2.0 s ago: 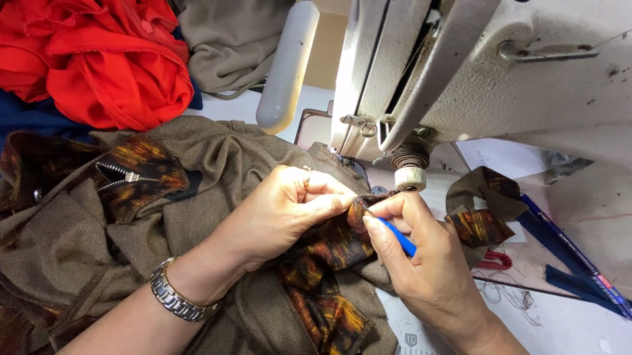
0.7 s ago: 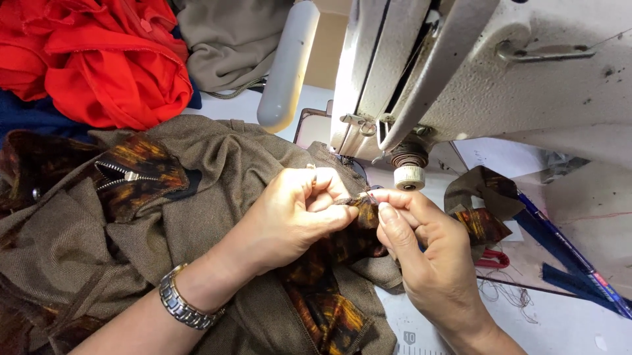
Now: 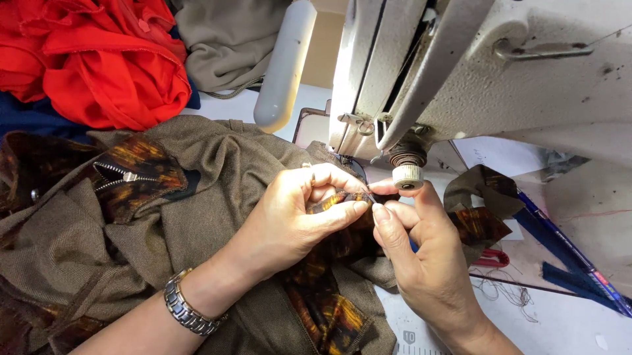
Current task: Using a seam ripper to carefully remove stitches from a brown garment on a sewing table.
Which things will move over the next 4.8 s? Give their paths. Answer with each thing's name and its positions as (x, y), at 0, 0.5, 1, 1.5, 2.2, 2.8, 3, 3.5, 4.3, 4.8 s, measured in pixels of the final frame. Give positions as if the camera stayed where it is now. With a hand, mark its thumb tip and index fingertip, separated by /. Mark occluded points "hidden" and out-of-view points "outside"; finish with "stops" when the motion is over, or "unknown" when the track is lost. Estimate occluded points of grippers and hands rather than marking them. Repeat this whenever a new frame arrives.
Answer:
brown garment with patterned trim: (202, 242) (203, 242) (203, 243) (204, 247) (204, 253) (204, 256) stops
blue seam ripper: (389, 217) (388, 220) (399, 236) (475, 210) (489, 221) (489, 221) (489, 221) (489, 221) (489, 221) hidden
left hand: (365, 208)/(364, 204) (362, 204)/(354, 208) (364, 211)/(360, 215) (354, 218)/(346, 222) (359, 222)/(354, 226) (363, 224)/(357, 229) (367, 223)/(359, 228) (365, 232)/(360, 234) (374, 227)/(372, 225) (366, 223)/(363, 227)
right hand: (378, 213)/(375, 196) (376, 214)/(365, 204) (375, 216)/(368, 197) (440, 190)/(433, 179) (369, 234)/(373, 224) (377, 240)/(382, 218) (376, 230)/(376, 226) (386, 226)/(388, 239) (407, 213)/(413, 223) (411, 209)/(420, 218)

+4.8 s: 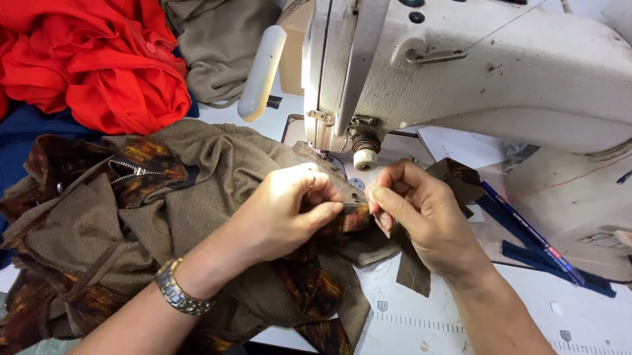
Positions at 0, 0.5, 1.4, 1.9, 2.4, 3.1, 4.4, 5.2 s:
left hand: (338, 207)/(335, 210) (346, 209)/(346, 205) (355, 206)/(349, 209) (325, 211)/(313, 214) (308, 202)/(263, 211) (311, 224)/(309, 218) (322, 229)/(311, 222) (317, 217)/(298, 222)
right hand: (372, 190)/(379, 198) (381, 186)/(387, 192) (381, 197)/(384, 200) (386, 190)/(390, 196) (397, 186)/(399, 189) (419, 195)/(418, 200) (415, 198)/(414, 199) (401, 203)/(407, 211)

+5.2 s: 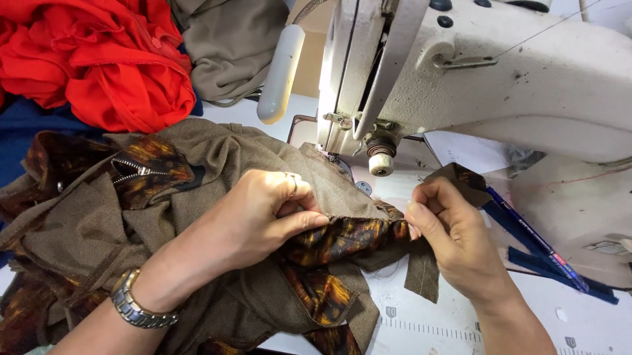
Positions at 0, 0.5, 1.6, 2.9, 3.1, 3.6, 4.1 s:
left hand: (325, 221)/(305, 225) (325, 208)/(312, 193) (386, 223)/(381, 217) (361, 242)/(351, 235) (359, 225)/(353, 230) (380, 231)/(356, 235) (352, 218)/(355, 216)
right hand: (409, 208)/(415, 215) (417, 205)/(421, 215) (419, 206)/(425, 218) (419, 206)/(417, 211) (419, 206)/(417, 211) (408, 211)/(412, 219) (396, 223)/(395, 215)

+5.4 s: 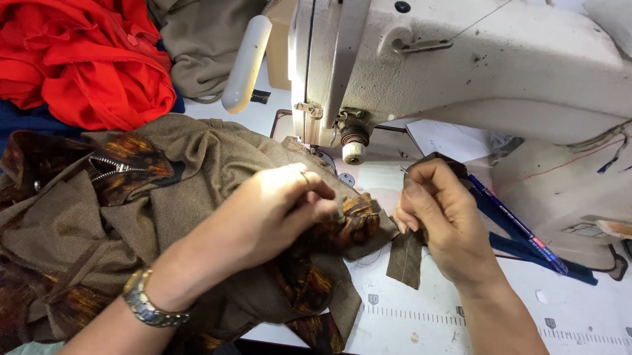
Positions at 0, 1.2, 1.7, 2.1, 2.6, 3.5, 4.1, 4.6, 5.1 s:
left hand: (334, 207)/(327, 204) (316, 196)/(311, 195) (277, 202)/(304, 183) (298, 199)/(294, 202) (294, 202)/(312, 184) (302, 188)/(319, 190) (327, 205)/(322, 205) (315, 200)/(293, 207) (351, 215)/(336, 190)
right hand: (408, 187)/(408, 195) (392, 199)/(410, 226) (410, 186)/(434, 219) (411, 183)/(429, 216) (406, 186)/(427, 220) (403, 190)/(424, 221) (413, 189)/(425, 214) (412, 192)/(437, 221) (406, 193)/(430, 224)

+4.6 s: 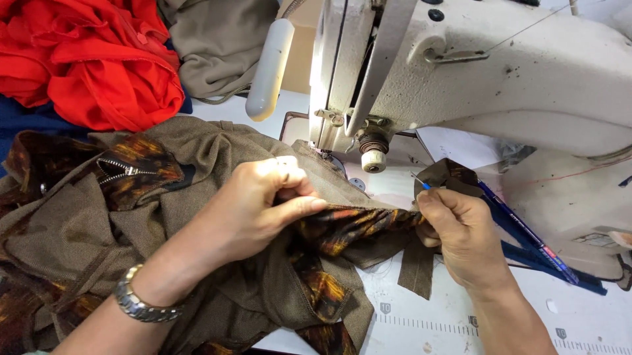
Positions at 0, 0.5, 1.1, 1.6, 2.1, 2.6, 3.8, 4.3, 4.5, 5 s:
brown garment with patterned trim: (201, 238) (199, 237) (194, 238) (197, 235) (197, 234) (200, 234) (200, 231) (202, 230) (203, 230) (210, 225)
left hand: (325, 204)/(302, 211) (360, 219)/(346, 194) (389, 227)/(370, 223) (328, 215)/(308, 221) (385, 225)/(382, 217) (396, 226)/(387, 220) (373, 208)/(358, 205) (367, 209)/(357, 205) (369, 208)/(364, 199) (360, 211)/(363, 199)
right hand: (421, 197)/(447, 227) (415, 198)/(439, 230) (408, 200)/(429, 230) (404, 200)/(417, 235) (420, 197)/(432, 232) (402, 202)/(430, 239) (386, 208)/(384, 218) (391, 194)/(391, 214) (420, 175)/(423, 207) (375, 202)/(387, 214)

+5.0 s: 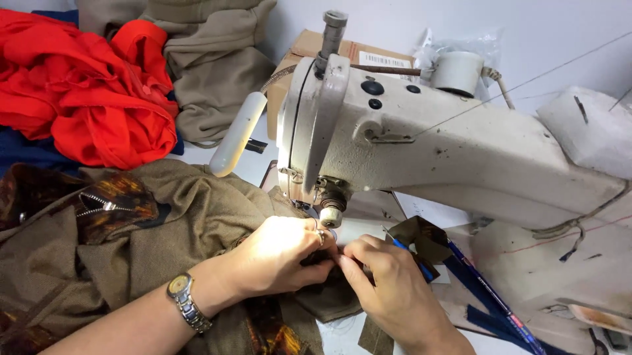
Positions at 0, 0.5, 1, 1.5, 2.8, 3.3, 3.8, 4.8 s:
brown garment with patterned trim: (178, 268) (167, 273) (162, 284) (164, 283) (177, 286) (166, 283) (162, 291) (160, 288)
right hand: (342, 258)/(353, 270) (333, 258)/(359, 279) (338, 253)/(348, 279) (340, 247)/(357, 279) (330, 245)/(349, 274) (334, 243)/(364, 272) (334, 245)/(358, 280) (334, 250)/(338, 281)

